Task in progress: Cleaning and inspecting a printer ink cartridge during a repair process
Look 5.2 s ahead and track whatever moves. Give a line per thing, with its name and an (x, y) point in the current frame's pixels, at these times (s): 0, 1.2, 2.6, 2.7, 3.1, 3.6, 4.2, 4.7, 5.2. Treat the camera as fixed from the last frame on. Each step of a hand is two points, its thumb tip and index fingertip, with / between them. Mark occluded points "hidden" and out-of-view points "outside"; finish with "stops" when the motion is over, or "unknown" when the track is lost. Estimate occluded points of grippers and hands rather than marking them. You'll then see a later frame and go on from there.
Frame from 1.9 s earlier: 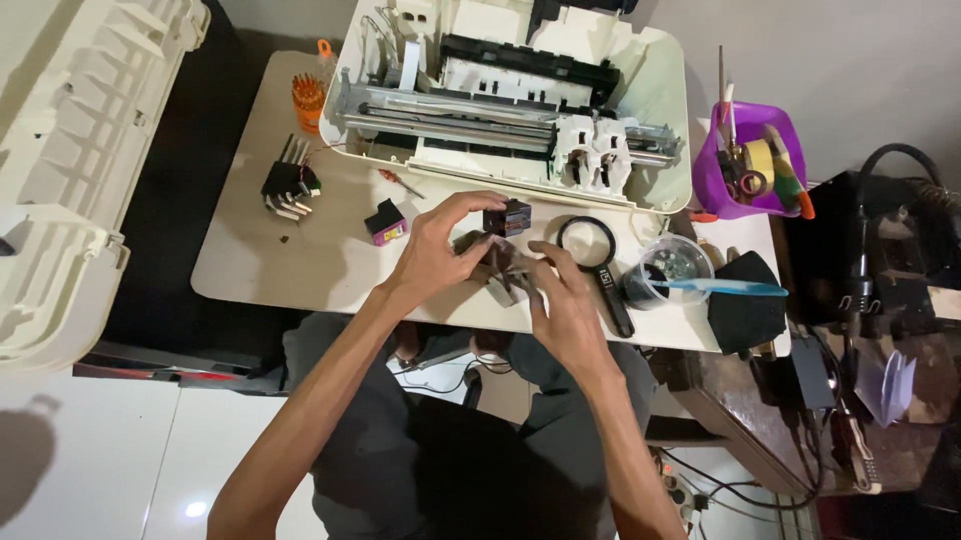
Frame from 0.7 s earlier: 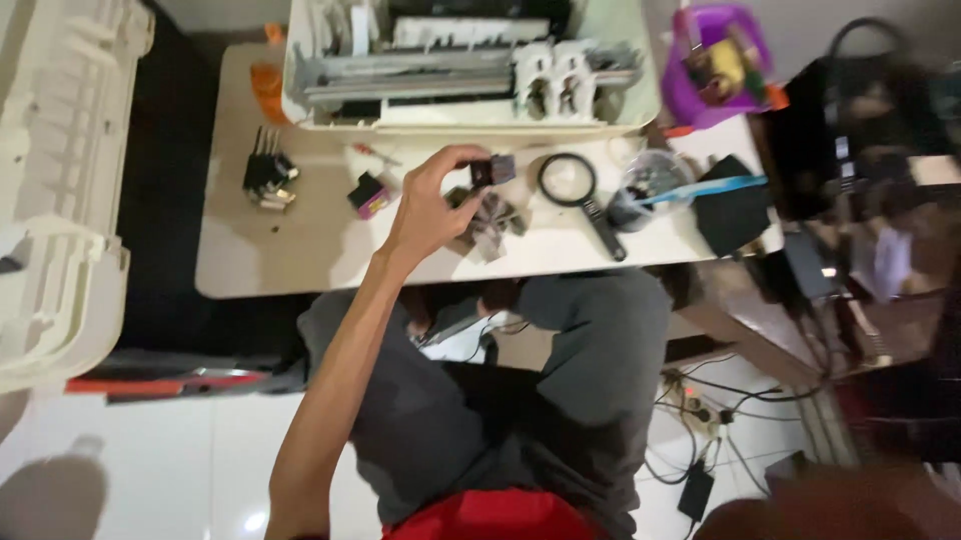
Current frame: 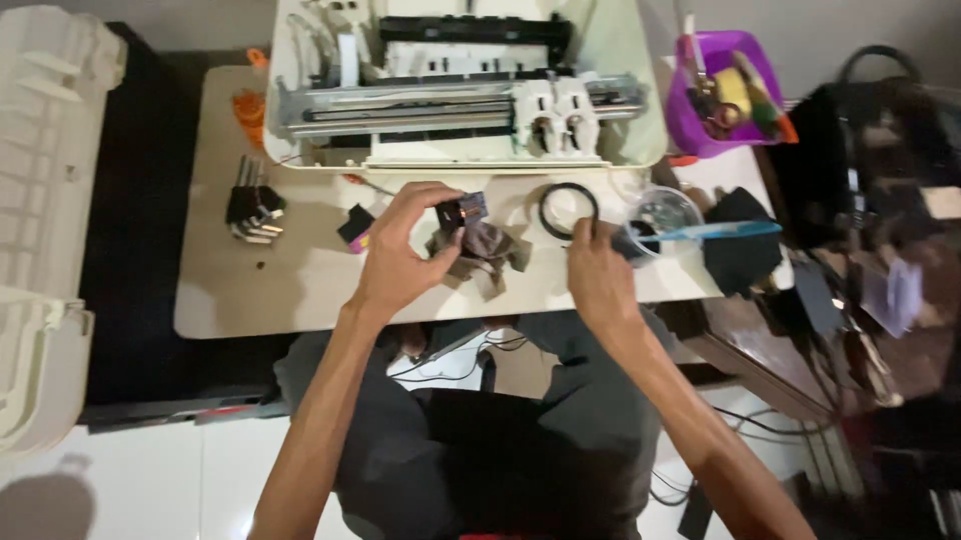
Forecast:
black ink cartridge: (463, 212) (472, 219) stops
black magnifying glass: (572, 219) (529, 266) (530, 261) (528, 264) (528, 267) (525, 268) (530, 268) (527, 268) (520, 277)
left hand: (462, 232)/(460, 193) (472, 248)/(473, 201) (476, 239)/(482, 199) stops
right hand: (577, 251)/(587, 228) (548, 282)/(578, 260) (551, 284)/(576, 265) (550, 285)/(574, 265) (551, 288)/(574, 268) (550, 293)/(571, 269) (555, 294)/(575, 270) (551, 289)/(571, 268) (545, 299)/(567, 277)

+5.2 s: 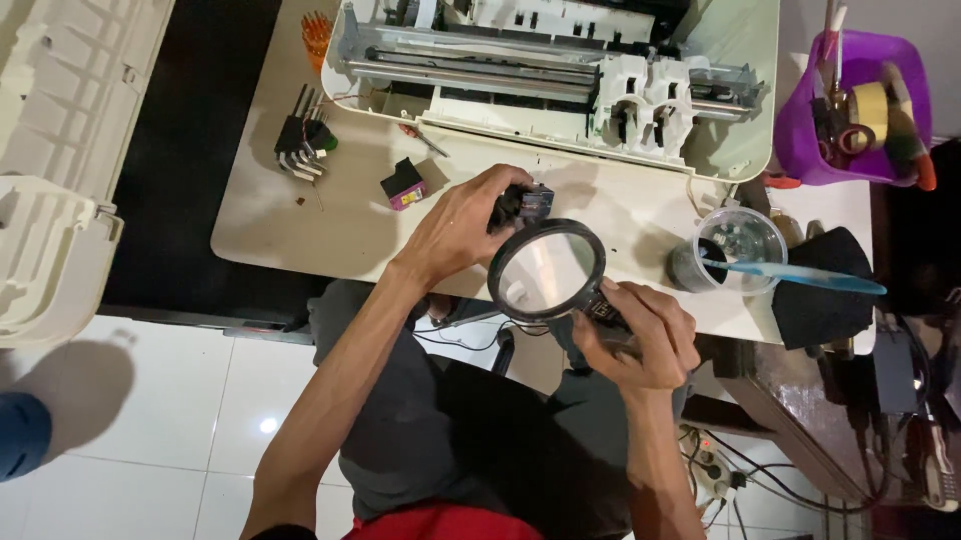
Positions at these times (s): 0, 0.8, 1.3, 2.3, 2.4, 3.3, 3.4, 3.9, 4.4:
black ink cartridge: (524, 206) (522, 202) (521, 189) (506, 195) stops
black magnifying glass: (557, 276) (547, 249) (545, 239) (537, 251) stops
left hand: (515, 228)/(533, 183) (526, 236)/(533, 193) (508, 231)/(516, 194) (508, 225)/(514, 192) stops
right hand: (580, 304)/(609, 286) (567, 286)/(589, 273) (569, 270)/(588, 258) (561, 282)/(575, 270) (561, 284)/(575, 272) stops

